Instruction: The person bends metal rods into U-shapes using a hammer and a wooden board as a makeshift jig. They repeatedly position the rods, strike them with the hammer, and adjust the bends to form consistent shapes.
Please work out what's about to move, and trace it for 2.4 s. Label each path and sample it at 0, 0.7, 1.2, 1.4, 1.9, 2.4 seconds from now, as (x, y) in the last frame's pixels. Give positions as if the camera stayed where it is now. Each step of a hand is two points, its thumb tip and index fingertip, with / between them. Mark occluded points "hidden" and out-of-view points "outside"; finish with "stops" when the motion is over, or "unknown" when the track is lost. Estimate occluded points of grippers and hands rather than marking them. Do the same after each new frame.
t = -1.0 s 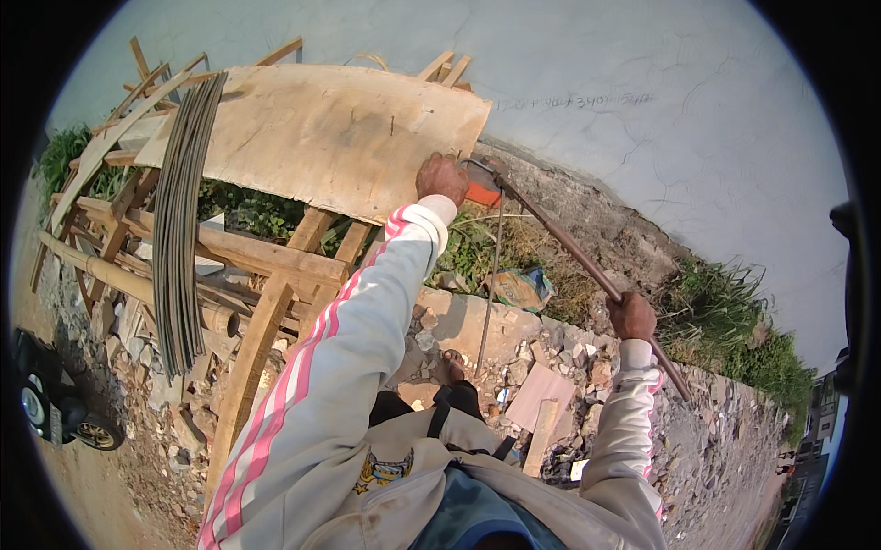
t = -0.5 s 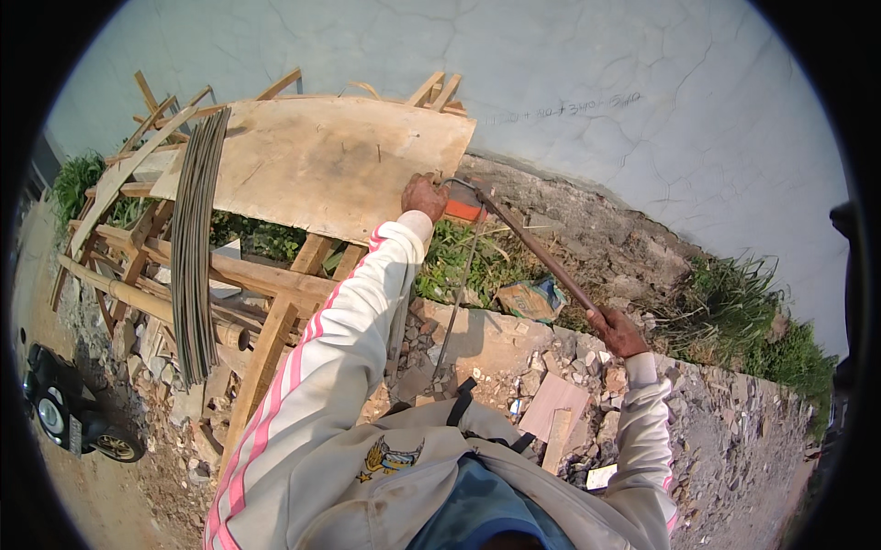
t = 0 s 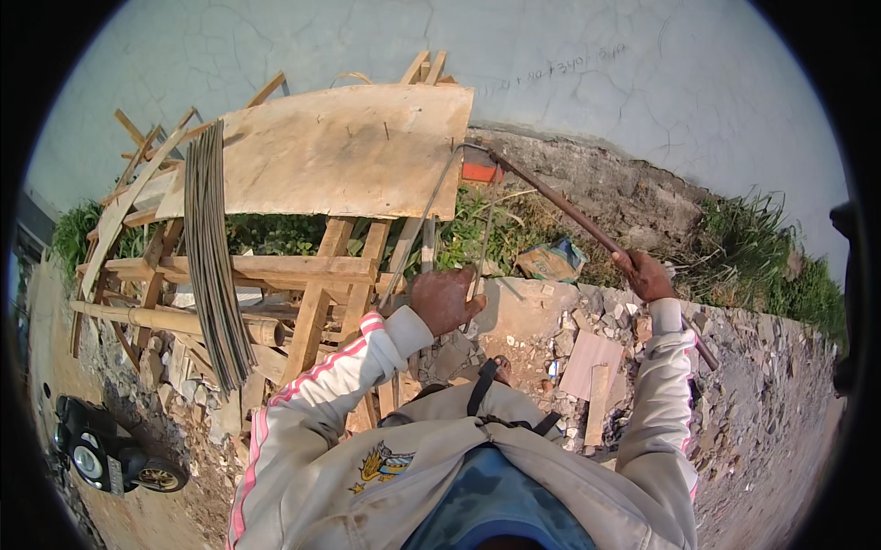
long rusty rebar bending tool: (603, 239) (597, 246) (598, 255) (593, 256) (595, 243) (571, 198)
left hand: (487, 302)/(466, 282) (455, 289)/(438, 285) (446, 276)/(446, 242) (448, 279)/(447, 247) (410, 262)/(407, 237) (413, 240)/(425, 225)
right hand: (614, 255)/(628, 266) (600, 259)/(616, 270) (592, 262)/(610, 272) (592, 264)/(609, 274) (610, 274)/(618, 265) (509, 277)/(519, 249)

